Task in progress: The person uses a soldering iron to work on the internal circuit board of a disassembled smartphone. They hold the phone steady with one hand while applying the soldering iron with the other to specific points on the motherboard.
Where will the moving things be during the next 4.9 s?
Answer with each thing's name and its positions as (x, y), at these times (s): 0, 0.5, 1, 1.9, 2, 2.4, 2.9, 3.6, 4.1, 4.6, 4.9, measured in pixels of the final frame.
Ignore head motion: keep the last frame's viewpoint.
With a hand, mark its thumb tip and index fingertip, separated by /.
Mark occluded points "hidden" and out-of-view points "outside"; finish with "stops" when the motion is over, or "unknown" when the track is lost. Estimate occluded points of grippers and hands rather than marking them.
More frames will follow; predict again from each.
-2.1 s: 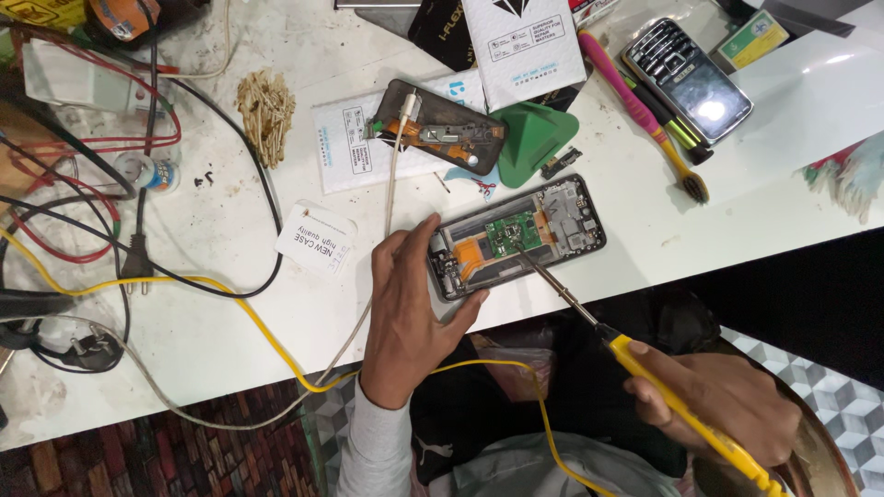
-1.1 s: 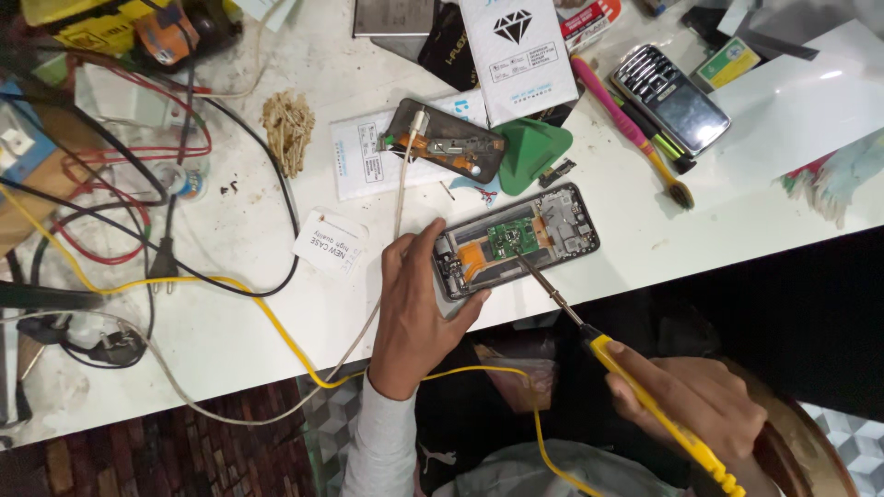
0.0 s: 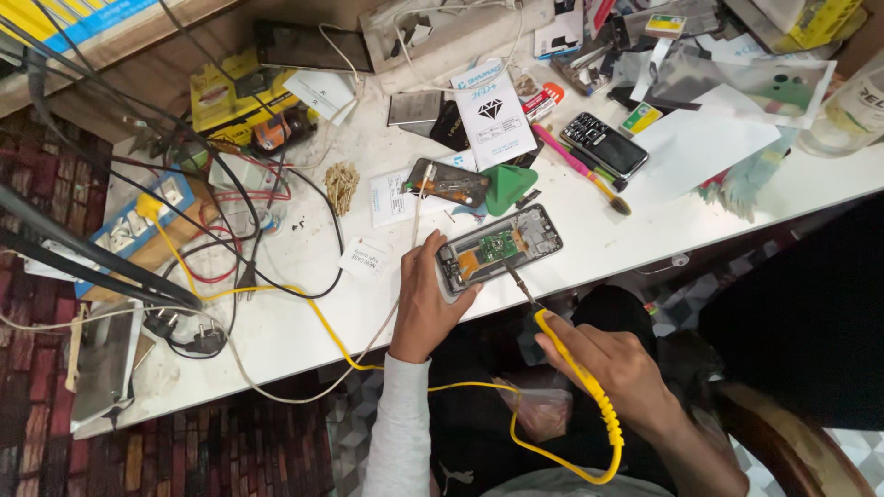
yellow soldering iron: (555, 334) (561, 322) (573, 322) (576, 328) (576, 328) (577, 335) (575, 329) (574, 331) (552, 314) (506, 333) (499, 333)
left hand: (476, 289)/(436, 230) (473, 288)/(434, 229) (472, 280)/(429, 219) (474, 283)/(430, 222) (474, 283)/(430, 222) (473, 283)/(429, 221) (473, 283)/(429, 223) (472, 283)/(429, 222) (449, 294)/(428, 279) (527, 376)/(535, 364) (525, 378)/(522, 365)
right hand: (544, 344)/(549, 312) (551, 331)/(555, 302) (565, 331)/(571, 301) (569, 338)/(578, 310) (568, 340)/(577, 309) (568, 345)/(576, 313) (568, 338)/(575, 310) (567, 335)/(575, 310) (536, 327)/(558, 295) (497, 345)/(508, 315) (494, 347)/(502, 316)

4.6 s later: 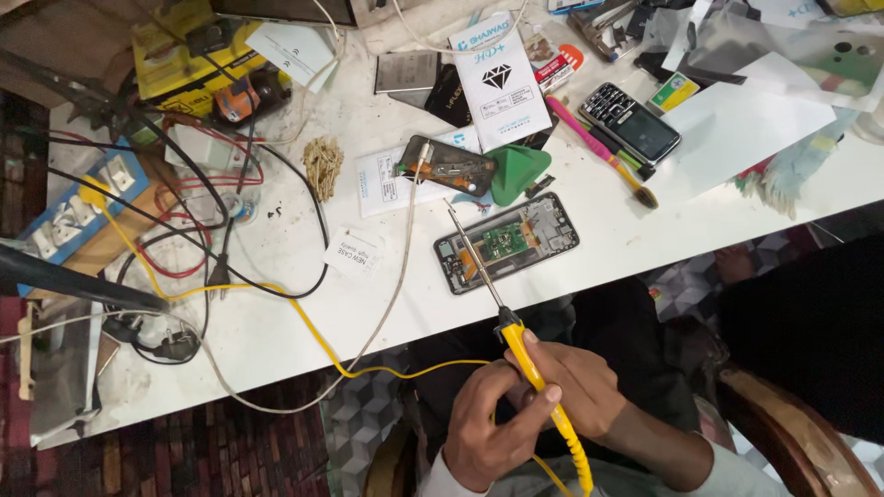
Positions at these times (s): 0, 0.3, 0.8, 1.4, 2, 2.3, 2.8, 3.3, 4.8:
yellow soldering iron: (522, 351) (514, 352) (475, 365) (405, 357) (272, 271) (244, 279) (253, 276) (253, 265) (292, 300)
left hand: (544, 396)/(555, 389) (541, 399)/(540, 390) (495, 419)/(481, 424) (414, 386)/(395, 371) (276, 282)/(258, 267) (243, 289)/(234, 274) (250, 281)/(244, 269) (247, 270)/(243, 260) (285, 314)/(282, 298)
right hand: (511, 363)/(526, 334) (508, 367)/(520, 335) (499, 375)/(476, 358) (435, 376)/(406, 350) (597, 213)/(591, 208) (593, 181)/(586, 175) (589, 184)/(584, 183) (588, 189)/(585, 193) (552, 258)/(555, 195)

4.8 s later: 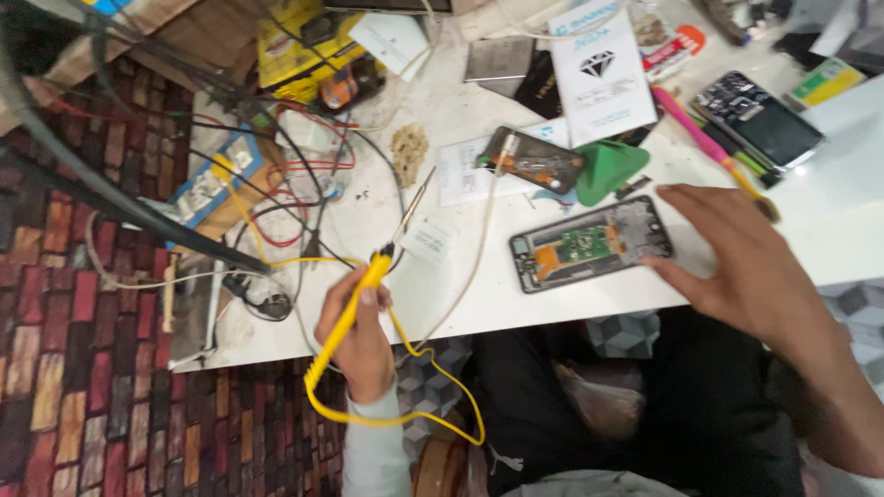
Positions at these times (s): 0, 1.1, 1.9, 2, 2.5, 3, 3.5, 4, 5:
yellow soldering iron: (374, 275) (493, 363) (469, 365) stops
opened smartphone chassis: (591, 244) (575, 259) (578, 288) (577, 291) (581, 301) stops
small green circuit board: (586, 243) (577, 256) (583, 266) (583, 266) (583, 266) (583, 266) (583, 266) (583, 275) (585, 283)
left hand: (368, 288)/(366, 272) (488, 383)/(486, 355) (458, 374)/(460, 355) (457, 374)/(458, 358) (454, 368)/(457, 358) (455, 364)/(459, 356) (455, 367)/(459, 357) stops
right hand: (651, 261)/(664, 189) (604, 313)/(626, 229) (609, 328)/(621, 248) (609, 329)/(621, 251) (611, 338)/(623, 260) stops

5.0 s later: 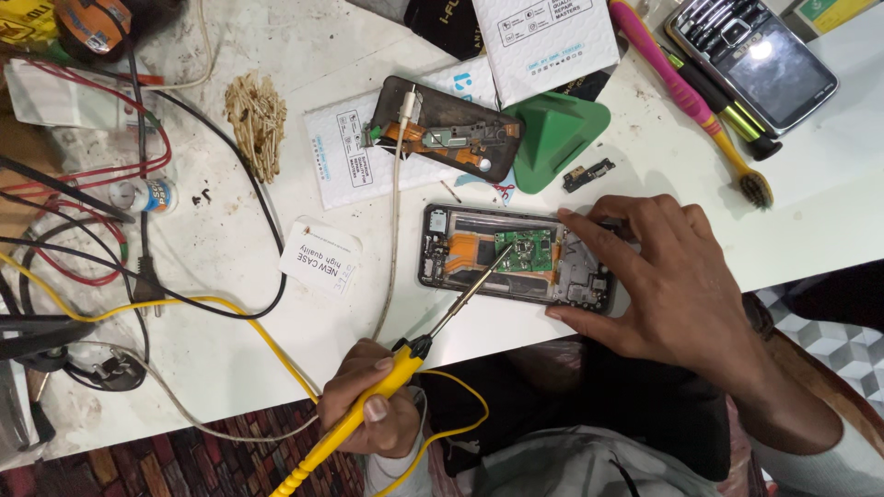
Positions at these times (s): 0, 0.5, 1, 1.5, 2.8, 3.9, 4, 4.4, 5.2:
yellow soldering iron: (395, 377) (395, 378) (396, 382) (395, 382) (405, 385) (417, 394) stops
left hand: (373, 392)/(379, 366) (375, 394)/(379, 367) (378, 406)/(383, 372) (378, 401)/(383, 371) (384, 412)/(386, 379) (408, 408)/(401, 387) (411, 407)/(403, 386) (419, 409)/(416, 389) (418, 407)/(416, 387)

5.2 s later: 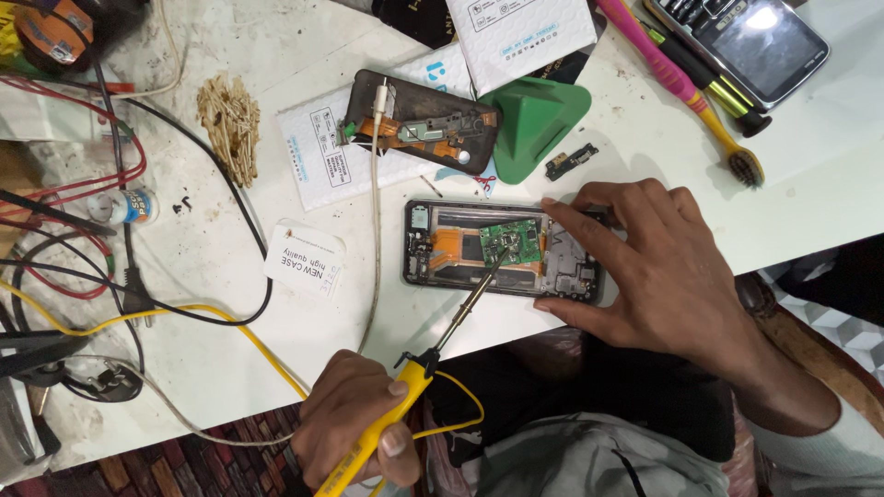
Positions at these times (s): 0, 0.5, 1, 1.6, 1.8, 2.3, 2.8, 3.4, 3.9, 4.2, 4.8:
yellow soldering iron: (405, 388) (404, 387) (404, 390) (404, 391) (402, 396) (399, 395) (404, 392) (401, 392) (387, 394) (380, 385) (369, 389)
left hand: (398, 404)/(397, 383) (399, 406)/(398, 383) (398, 411)/(397, 384) (396, 408)/(394, 384) (397, 413)/(395, 391) (394, 415)/(395, 390) (397, 411)/(395, 388) (396, 407)/(394, 386) (377, 423)/(374, 390) (353, 415)/(353, 378) (352, 424)/(350, 386)
right hand: (543, 312)/(553, 205) (543, 313)/(551, 205) (543, 313)/(553, 206) (543, 315)/(551, 208) (543, 314)/(551, 209) (543, 315)/(554, 208) (543, 315)/(551, 208) (542, 314)/(552, 208) (542, 312)/(551, 207) (543, 314)/(551, 210) (541, 317)/(544, 228)

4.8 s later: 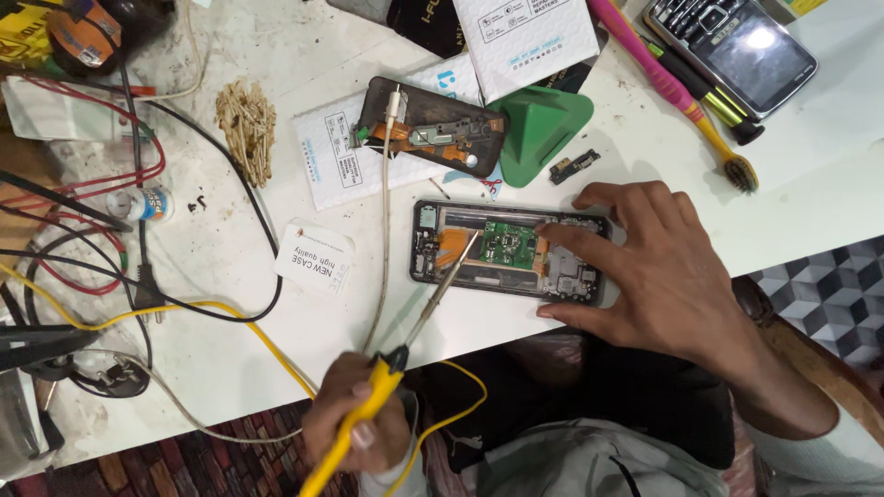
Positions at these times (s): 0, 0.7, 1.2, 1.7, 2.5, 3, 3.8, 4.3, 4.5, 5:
yellow soldering iron: (377, 388) (421, 422) (431, 418) (447, 416) (465, 419) (470, 420) (458, 419) (451, 417) (444, 412) (455, 410)
left hand: (360, 422)/(359, 386) (410, 449)/(406, 418) (422, 447)/(420, 411) (447, 448)/(442, 412) (467, 458)/(462, 422) (473, 459)/(466, 423) (459, 455)/(455, 424) (448, 450)/(445, 416) (441, 443)/(439, 411) (449, 442)/(442, 404)

